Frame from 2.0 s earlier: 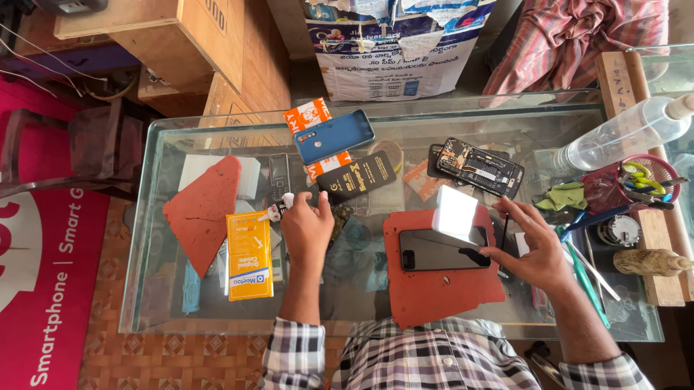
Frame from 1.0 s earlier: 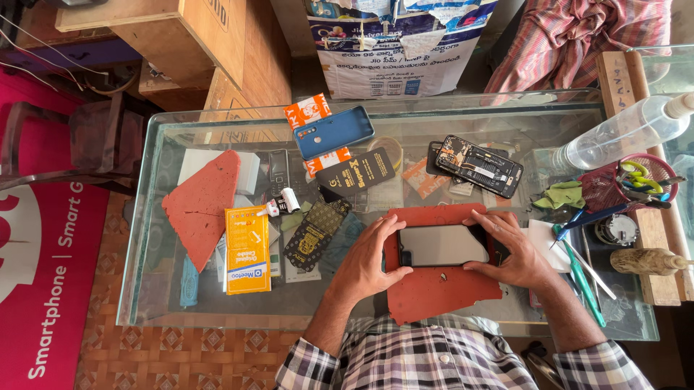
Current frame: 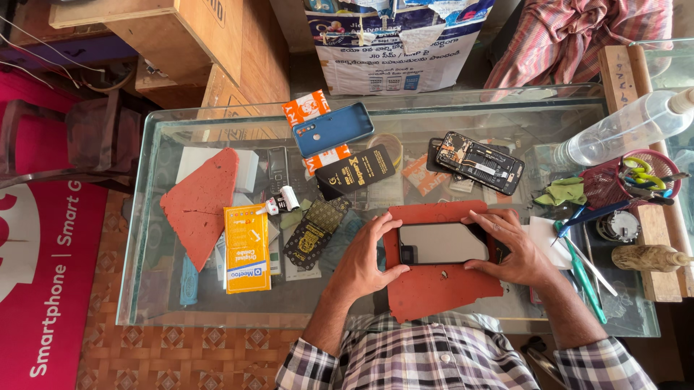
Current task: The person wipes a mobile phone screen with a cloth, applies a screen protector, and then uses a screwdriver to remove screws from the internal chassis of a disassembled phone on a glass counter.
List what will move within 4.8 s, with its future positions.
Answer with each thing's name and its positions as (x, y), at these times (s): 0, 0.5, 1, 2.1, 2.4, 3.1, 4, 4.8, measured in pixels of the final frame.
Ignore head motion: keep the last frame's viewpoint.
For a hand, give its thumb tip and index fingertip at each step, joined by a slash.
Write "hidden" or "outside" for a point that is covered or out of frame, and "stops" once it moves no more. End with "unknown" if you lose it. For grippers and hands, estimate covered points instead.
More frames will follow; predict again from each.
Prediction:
left hand: (407, 270)/(387, 213) (409, 267)/(388, 212) (409, 266)/(389, 212) (409, 265)/(382, 208) (409, 263)/(385, 209) (410, 263)/(385, 208) (404, 242)/(386, 205) (419, 256)/(399, 212)

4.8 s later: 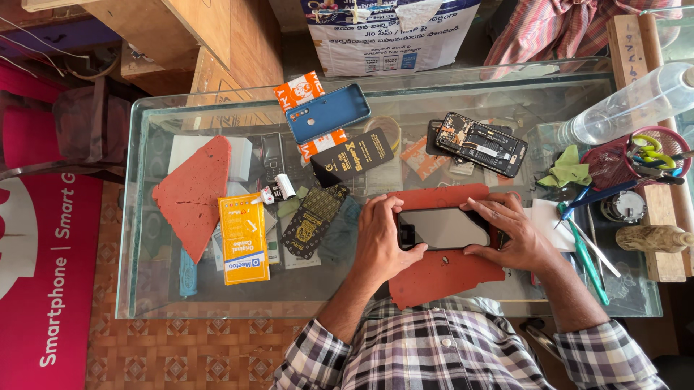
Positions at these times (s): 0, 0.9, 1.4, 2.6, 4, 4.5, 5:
thin clear plastic strip: hidden hidden hidden hidden hidden (504, 231) (503, 253)
left hand: (422, 247)/(401, 203) (411, 230)/(393, 193) (407, 237)/(389, 196) (423, 256)/(412, 204) stops
right hand: (468, 254)/(470, 197) (469, 254)/(470, 197) (469, 255)/(471, 198) (472, 255)/(475, 194) (512, 216)/(513, 185) (513, 234)/(510, 229) (496, 268)/(496, 253)

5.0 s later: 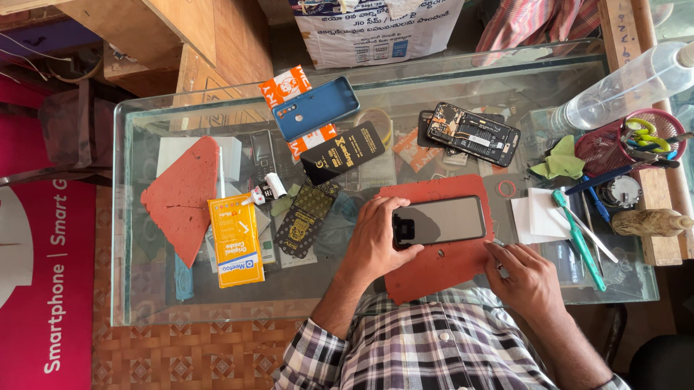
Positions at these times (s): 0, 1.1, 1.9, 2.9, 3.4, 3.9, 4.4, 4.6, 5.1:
black smartphone: (438, 221) (436, 233) stops
clear glass screen protector: (438, 221) (436, 233) stops
thin clear plastic strip: (498, 244) (467, 212) (453, 251) (457, 241) (459, 231) (462, 223) (463, 215) (463, 212) (463, 206)
left hand: (420, 247)/(404, 201) (405, 253)/(404, 242) (418, 253)/(412, 252) (421, 231)/(415, 235) (423, 224)/(416, 227) (425, 216)/(417, 219) (427, 210)/(419, 212) (426, 208)/(420, 210) (428, 199)/(422, 201)
right hand: (492, 260)/(490, 244) (471, 214)/(475, 204) (464, 261)/(462, 248) (464, 256)/(461, 243) (464, 250)/(464, 232) (467, 241)/(466, 226) (470, 231)/(468, 217) (470, 226)/(468, 212) (471, 221)/(469, 206)

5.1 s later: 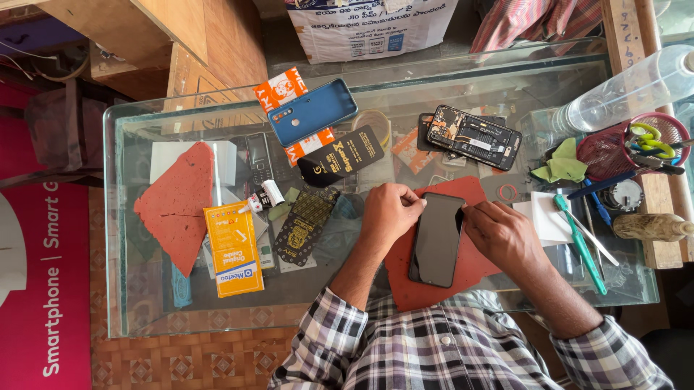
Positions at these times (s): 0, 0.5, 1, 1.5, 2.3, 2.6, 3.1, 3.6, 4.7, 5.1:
black smartphone: (437, 239) (437, 239) (437, 239) (437, 239) (447, 223) (434, 233) (441, 229) stops
green cleaning cloth: (561, 164) (561, 164) (561, 164) (561, 164) (495, 202) (472, 216) (403, 235) (431, 237) (424, 210) (426, 205)
thin clear plastic strip: (460, 209) (459, 206) (459, 205) (424, 169) hidden hidden hidden hidden hidden hidden
left hand: (424, 202)/(418, 204) (424, 192)/(417, 198) (424, 195)/(417, 196) (431, 173)/(412, 191) (454, 268)/(435, 198) (421, 280)/(383, 222) (407, 263)/(385, 224) (415, 271)/(388, 227) stops
right hand: (467, 224)/(466, 210) (466, 222)/(465, 208) (466, 222)/(464, 206) (466, 219)/(463, 205) (544, 152)/(547, 149) (476, 233)/(475, 227) (406, 297)/(400, 249) (427, 286)/(429, 246) (428, 245)/(417, 212) (418, 242)/(416, 199)

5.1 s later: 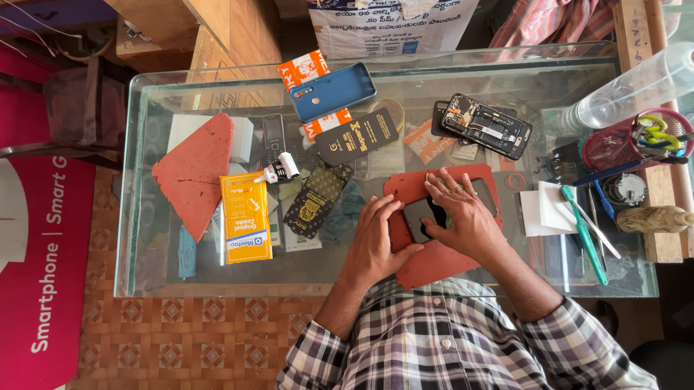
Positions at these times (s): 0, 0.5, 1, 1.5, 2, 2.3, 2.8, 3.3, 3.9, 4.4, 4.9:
green cleaning cloth: (437, 188) (439, 184) (440, 183) (439, 182) (436, 180) (482, 174) (413, 215) (377, 236) (401, 232) stops
clear plastic spray bottle: (631, 89) (631, 89) (631, 89) (631, 89) (631, 89) (631, 89) (631, 89) (617, 124) (510, 288) (493, 265) (491, 266)
left hand: (423, 249)/(398, 203) (424, 250)/(399, 202) (424, 249)/(399, 201) (420, 246)/(401, 203) (420, 245)/(402, 200) (436, 241)/(418, 198) (409, 213)/(406, 195) (374, 217)/(384, 226) (426, 262)/(401, 198) (424, 249)/(396, 195) (425, 249)/(397, 196)
right hand: (427, 225)/(428, 183) (427, 223)/(431, 180) (430, 217)/(430, 181) (419, 230)/(431, 179) (424, 231)/(434, 185) (493, 210)/(479, 174) (657, 104)/outside outside (523, 261)/(502, 193) (468, 256)/(463, 202) (464, 262)/(456, 210)

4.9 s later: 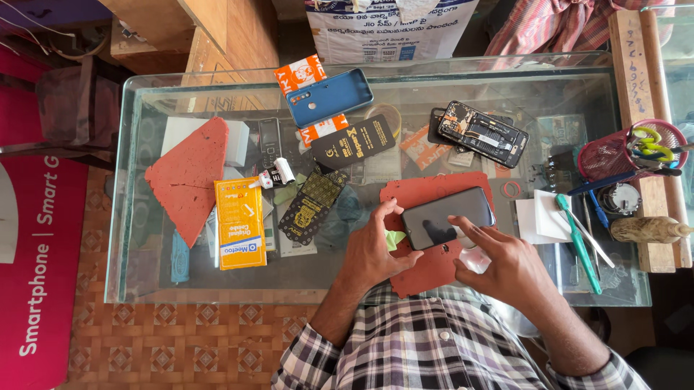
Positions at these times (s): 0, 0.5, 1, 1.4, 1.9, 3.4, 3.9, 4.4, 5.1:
green cleaning cloth: (395, 238) (395, 239) (390, 232) (421, 233) (436, 248) (421, 251) (468, 253) (465, 248) (436, 242)
clear plastic spray bottle: (486, 273) (527, 242) (603, 117) stops
left hand: (420, 255)/(392, 202) (419, 255)/(395, 202) (392, 244)/(391, 213) (399, 237)/(399, 211) (445, 275)/(437, 233) (417, 257)/(417, 248) (459, 285)/(454, 250) (448, 263)/(450, 252) (422, 229)/(431, 222)
right hand: (459, 269)/(451, 217) (504, 223)/(522, 188) (598, 112)/outside (549, 170)/(589, 140) (464, 240)/(461, 234) (579, 232)/(576, 232) (481, 253)/(478, 239) (478, 243)/(479, 230) (446, 245)/(447, 238)

